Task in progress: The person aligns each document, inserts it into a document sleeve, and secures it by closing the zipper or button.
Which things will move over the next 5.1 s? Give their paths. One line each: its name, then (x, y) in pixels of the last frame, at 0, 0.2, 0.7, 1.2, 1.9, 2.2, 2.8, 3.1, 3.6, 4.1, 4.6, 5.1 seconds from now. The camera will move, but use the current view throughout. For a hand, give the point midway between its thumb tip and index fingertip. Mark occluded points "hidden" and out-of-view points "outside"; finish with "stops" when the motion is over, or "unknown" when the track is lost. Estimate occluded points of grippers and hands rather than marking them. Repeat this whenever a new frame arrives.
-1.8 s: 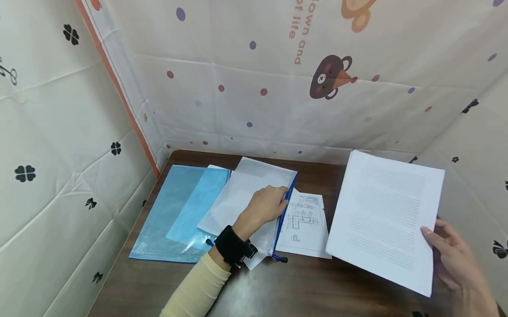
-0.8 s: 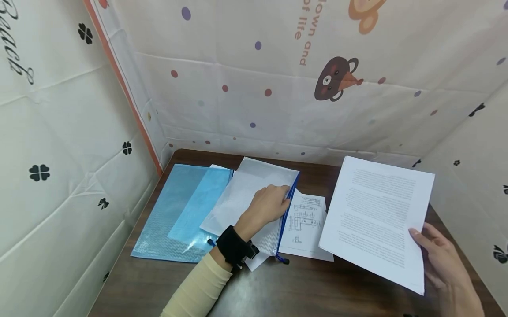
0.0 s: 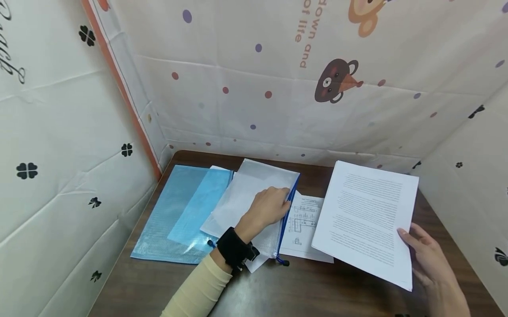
stack of printed text pages: (367, 221) (364, 221) (349, 222) (334, 220) (323, 225) (319, 228) (315, 225) (310, 225) (302, 223) (289, 221) (278, 223) (277, 225)
clear mesh document sleeve with blue zipper: (252, 207) (252, 207) (255, 206) (256, 207) (253, 206) (256, 207) (261, 216) (264, 216) (271, 219) (274, 220) (276, 223) (276, 225)
left hand: (291, 200) (291, 198) (291, 194) (293, 194) (293, 193) (295, 196) (304, 209) (306, 212) (312, 214) (314, 216) (318, 221) (322, 223)
right hand: (403, 225) (400, 226) (385, 225) (366, 224) (355, 226) (352, 228) (346, 226) (343, 225) (335, 222) (322, 218) (310, 218) (309, 219)

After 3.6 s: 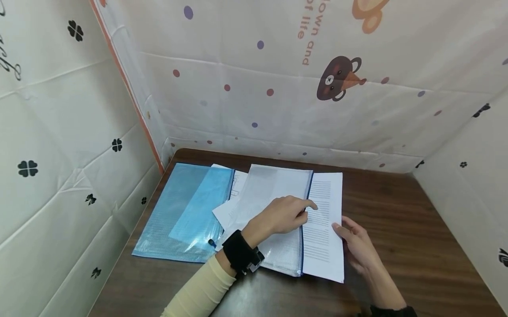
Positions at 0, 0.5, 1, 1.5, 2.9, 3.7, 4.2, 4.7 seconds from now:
stack of printed text pages: (303, 222) (290, 220) (279, 222) (278, 224) (293, 213) (301, 244) (347, 200) (359, 192)
clear mesh document sleeve with blue zipper: (272, 217) (275, 219) (277, 222) (277, 224) (293, 211) (301, 242) (347, 197) (359, 190)
left hand: (313, 213) (315, 215) (319, 220) (323, 222) (308, 187) (338, 223) (316, 190) (294, 177)
right hand: (336, 221) (324, 217) (312, 217) (310, 218) (345, 209) (337, 212) (366, 191) (390, 176)

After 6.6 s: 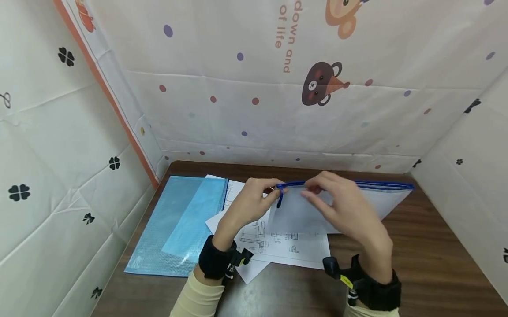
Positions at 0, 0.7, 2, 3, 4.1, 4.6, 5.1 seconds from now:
right hand: (308, 193) (289, 198) stops

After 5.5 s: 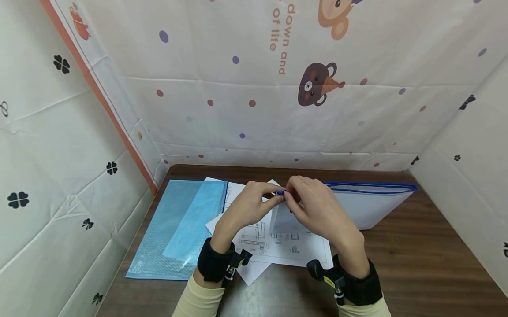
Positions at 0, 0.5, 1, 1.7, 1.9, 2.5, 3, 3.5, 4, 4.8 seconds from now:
stack of printed text pages: (337, 211) (337, 212) (337, 212) (334, 211) (334, 210) (334, 210) (334, 210) (331, 210) stops
clear mesh document sleeve with blue zipper: (337, 209) (337, 209) (337, 209) (334, 208) (334, 208) (334, 207) (334, 208) (331, 207) (330, 206) (327, 205)
right hand: (288, 197) (289, 197) (291, 197) (299, 193) (299, 193) (302, 193) (303, 193) (308, 191) (312, 191) (316, 190)

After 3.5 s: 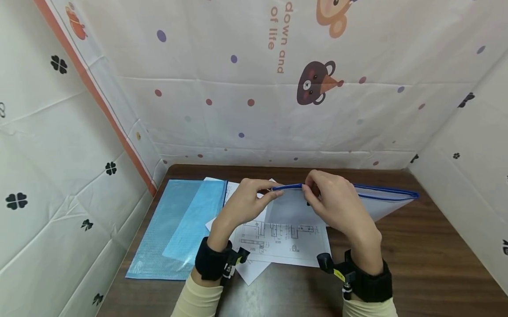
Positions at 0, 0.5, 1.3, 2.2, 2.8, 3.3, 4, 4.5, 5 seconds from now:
stack of printed text pages: (330, 209) (329, 208) (327, 207) (325, 207) (325, 206) (324, 206) (321, 205) (314, 203) (313, 203)
clear mesh document sleeve with blue zipper: (330, 206) (329, 205) (327, 204) (325, 204) (325, 203) (324, 204) (321, 203) (314, 200) (313, 200)
left hand: (286, 193) (284, 193) (280, 192) (277, 191) (279, 193) (278, 191) (274, 187) (269, 183) (267, 183)
right hand: (307, 190) (311, 190) (315, 189) (318, 189) (320, 189) (325, 188) (326, 187) (332, 186) (334, 185)

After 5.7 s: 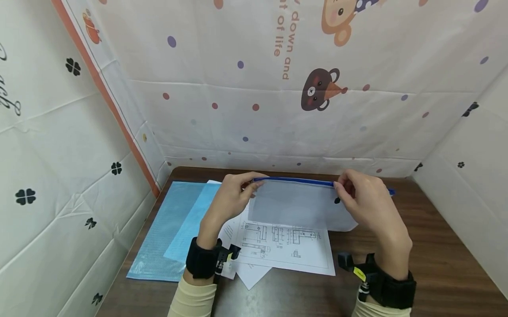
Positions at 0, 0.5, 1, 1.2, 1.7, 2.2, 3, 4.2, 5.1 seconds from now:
stack of printed text pages: (312, 205) (309, 205) (306, 200) (302, 197) (298, 191) (297, 192) (282, 192) (299, 191) (315, 192)
clear mesh document sleeve with blue zipper: (312, 203) (309, 203) (306, 199) (302, 195) (298, 189) (297, 189) (282, 190) (299, 190) (317, 192)
left hand: (266, 182) (263, 179) (261, 175) (259, 173) (252, 168) (250, 166) (232, 158) (252, 162) (273, 176)
right hand: (341, 189) (341, 188) (343, 187) (347, 185) (347, 184) (346, 184) (363, 180) (332, 167) (334, 174)

